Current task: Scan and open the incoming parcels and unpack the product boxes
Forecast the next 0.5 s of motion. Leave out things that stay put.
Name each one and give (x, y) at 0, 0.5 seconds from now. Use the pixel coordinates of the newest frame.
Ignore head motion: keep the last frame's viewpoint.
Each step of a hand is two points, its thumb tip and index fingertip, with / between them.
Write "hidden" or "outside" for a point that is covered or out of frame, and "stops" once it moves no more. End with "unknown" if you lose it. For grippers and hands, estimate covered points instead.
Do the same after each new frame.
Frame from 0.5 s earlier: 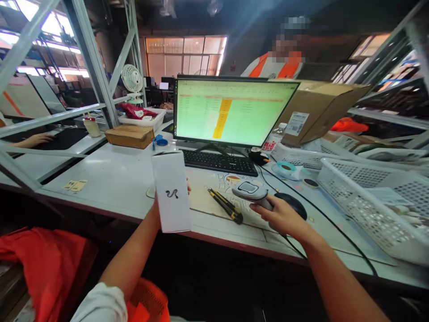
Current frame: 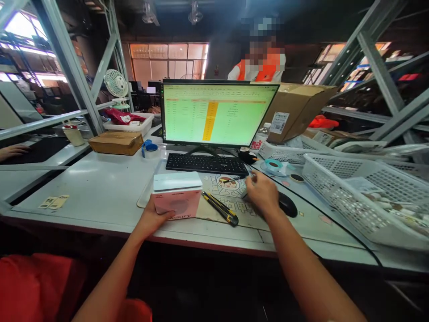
right hand: (245, 179)/(246, 176) (213, 170)/(216, 166)

